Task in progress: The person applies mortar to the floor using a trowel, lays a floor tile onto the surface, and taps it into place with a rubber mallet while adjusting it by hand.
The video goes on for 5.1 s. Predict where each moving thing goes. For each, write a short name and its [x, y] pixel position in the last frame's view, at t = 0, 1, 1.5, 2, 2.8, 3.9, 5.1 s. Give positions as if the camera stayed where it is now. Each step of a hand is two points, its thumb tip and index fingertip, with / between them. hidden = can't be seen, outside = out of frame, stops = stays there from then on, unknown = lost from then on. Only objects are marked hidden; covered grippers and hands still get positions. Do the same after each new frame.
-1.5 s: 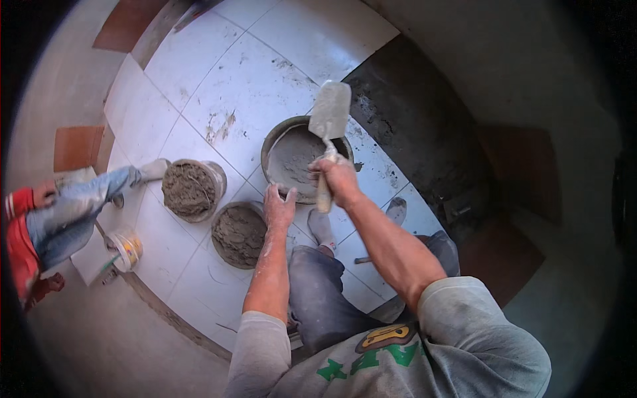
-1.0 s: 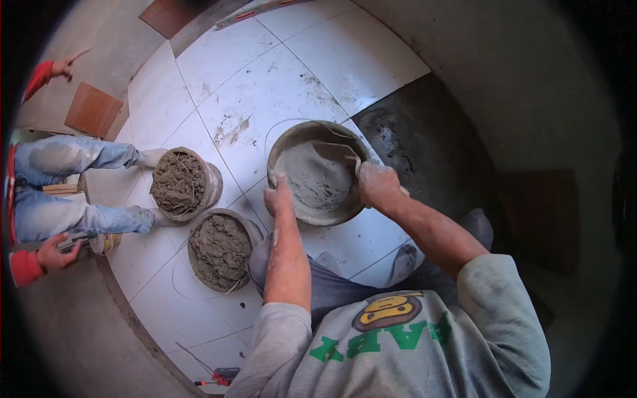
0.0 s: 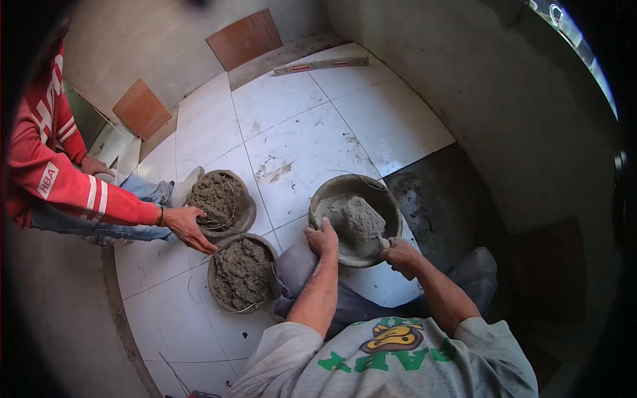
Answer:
wooden-handled mortar trowel: [371, 228] [435, 203] [438, 190] [426, 191] [456, 234] [379, 218] [382, 223]
bucket of grey cement: [355, 220] [339, 223] [336, 225] [337, 225] [334, 223] [370, 215] [346, 216]
left hand: [326, 218]/[310, 230] [307, 217]/[291, 230] [303, 220]/[288, 231] [303, 220]/[288, 231] [302, 218]/[286, 228] [350, 212]/[330, 215] [313, 218]/[300, 227]
right hand: [383, 253]/[385, 254] [435, 220]/[436, 221] [434, 206]/[435, 207] [428, 205]/[428, 209] [458, 255]/[460, 255] [385, 242]/[387, 239] [396, 248]/[395, 249]

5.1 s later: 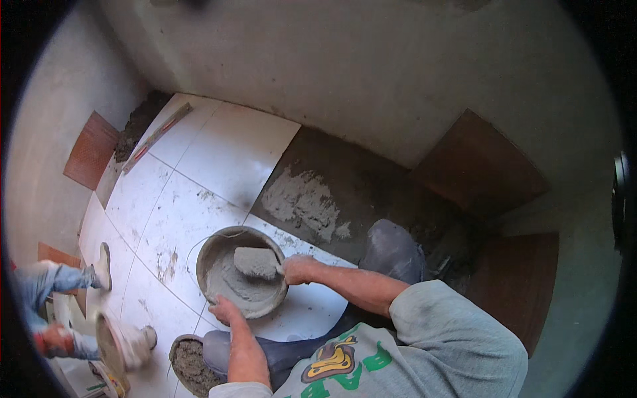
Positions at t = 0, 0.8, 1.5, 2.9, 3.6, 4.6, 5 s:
wooden-handled mortar trowel: [266, 265] [266, 261] [300, 194] [334, 159] [387, 236] [278, 220] [218, 347]
right hand: [294, 276]/[296, 277] [289, 286]/[290, 284] [333, 214]/[336, 212] [346, 179]/[351, 180] [396, 260]/[399, 261] [343, 211]/[346, 210] [263, 269]/[268, 255]

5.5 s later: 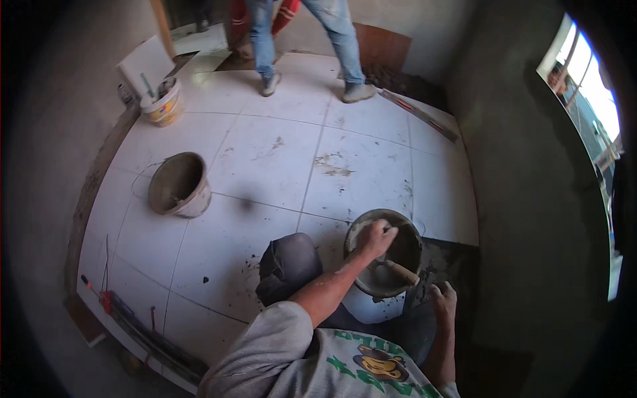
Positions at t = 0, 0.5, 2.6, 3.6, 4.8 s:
bucket of grey cement: [383, 253] [359, 237] [252, 220] [252, 220] hidden
left hand: [391, 227]/[386, 228] [350, 213]/[347, 218] [259, 227]/[224, 253] unknown
right hand: [433, 288]/[432, 290] [451, 276]/[450, 277] [76, 339]/[151, 310] [150, 243]/[178, 236] unknown

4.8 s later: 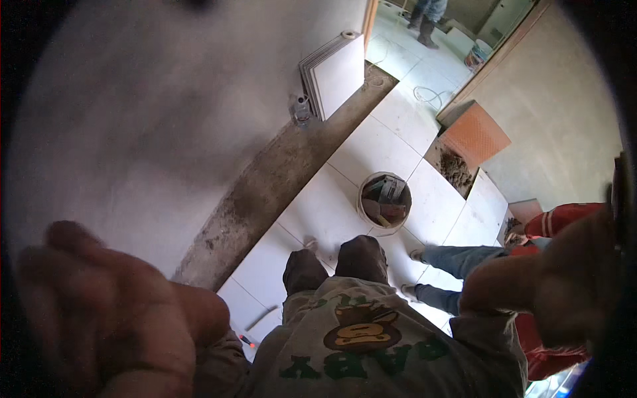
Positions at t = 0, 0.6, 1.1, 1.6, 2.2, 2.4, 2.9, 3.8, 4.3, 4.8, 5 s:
left hand: outside/[72, 332] [151, 132]/[126, 124] [150, 259]/[150, 267] [153, 235]/[158, 249] [220, 192]/[216, 208] [227, 225]/[222, 228] [237, 239]/[236, 254] [294, 113]/[291, 121] [398, 65]/[392, 67] [403, 54]/[400, 56] [413, 43]/[410, 46]
right hand: [563, 208]/[554, 176] [348, 161]/[351, 158] [330, 183]/[334, 181] [263, 150]/[276, 147] [239, 56]/[256, 48] [257, 46]/[274, 42] [247, 46]/[257, 49] [382, 106]/[390, 112] outside [441, 36]/[443, 39] [445, 68]/[445, 70]

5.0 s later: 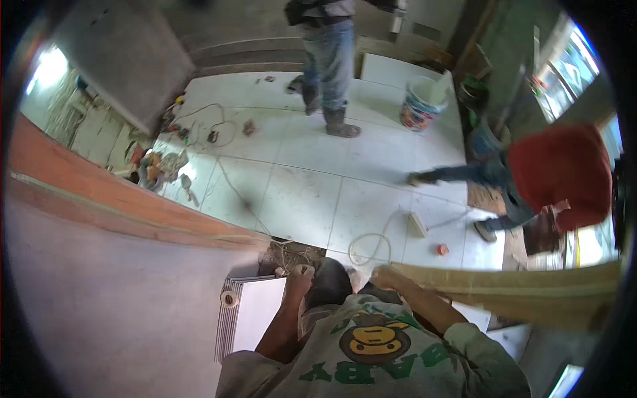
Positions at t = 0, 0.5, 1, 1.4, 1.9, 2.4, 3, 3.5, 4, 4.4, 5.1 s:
dark water bucket with wire handle: hidden [159, 239] [159, 239] [159, 239] [159, 239] [159, 239] [161, 239] [152, 243] [142, 211] [154, 170] [219, 162]
left hand: [313, 270]/[311, 272] [263, 216]/[261, 223] [244, 208]/[248, 215] [210, 184]/[218, 185] [198, 182]/[205, 180] [186, 196]/[190, 189] [184, 194]/[187, 187] [189, 201]/[192, 195] [213, 211]/[218, 210] [239, 172]/[244, 168] [287, 144]/[288, 144]
right hand: [379, 280]/[380, 278] [378, 185]/[381, 186] [306, 124]/[310, 126] [250, 110]/[251, 109] [176, 169]/[180, 168] [151, 234]/[147, 229] [151, 232]/[149, 226] [153, 235]/[155, 233] [145, 212]/[146, 210] [143, 187]/[144, 184] [221, 168]/[217, 168]

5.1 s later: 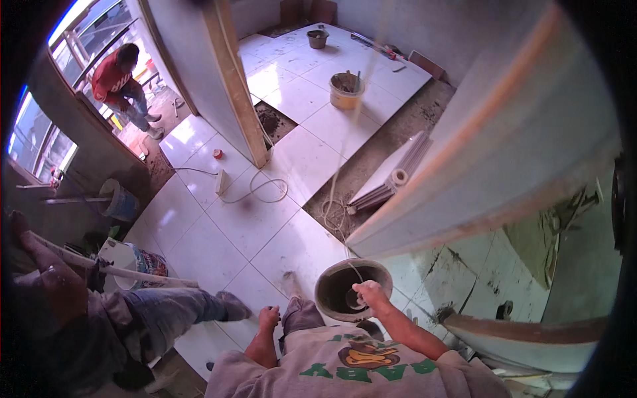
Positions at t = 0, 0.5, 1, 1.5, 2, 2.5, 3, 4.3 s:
dark water bucket with wire handle: [353, 290] [274, 198] [307, 127] [371, 99] [374, 68] [349, 23] [321, 10] [305, 16]
left hand: [275, 307]/[275, 309] [229, 228]/[232, 233] [247, 160]/[249, 167] [289, 99]/[287, 106] [268, 76]/[267, 80] [258, 61]/[256, 65] [268, 31]/[268, 34] [296, 13]/[296, 15]
right hand: [354, 285]/[359, 289] [285, 189]/[289, 195] [316, 121]/[318, 126] [389, 101]/[388, 104] [399, 64]/[397, 66] [365, 18]/[364, 22] [334, 5]/[333, 7] [310, 14]/[310, 15]

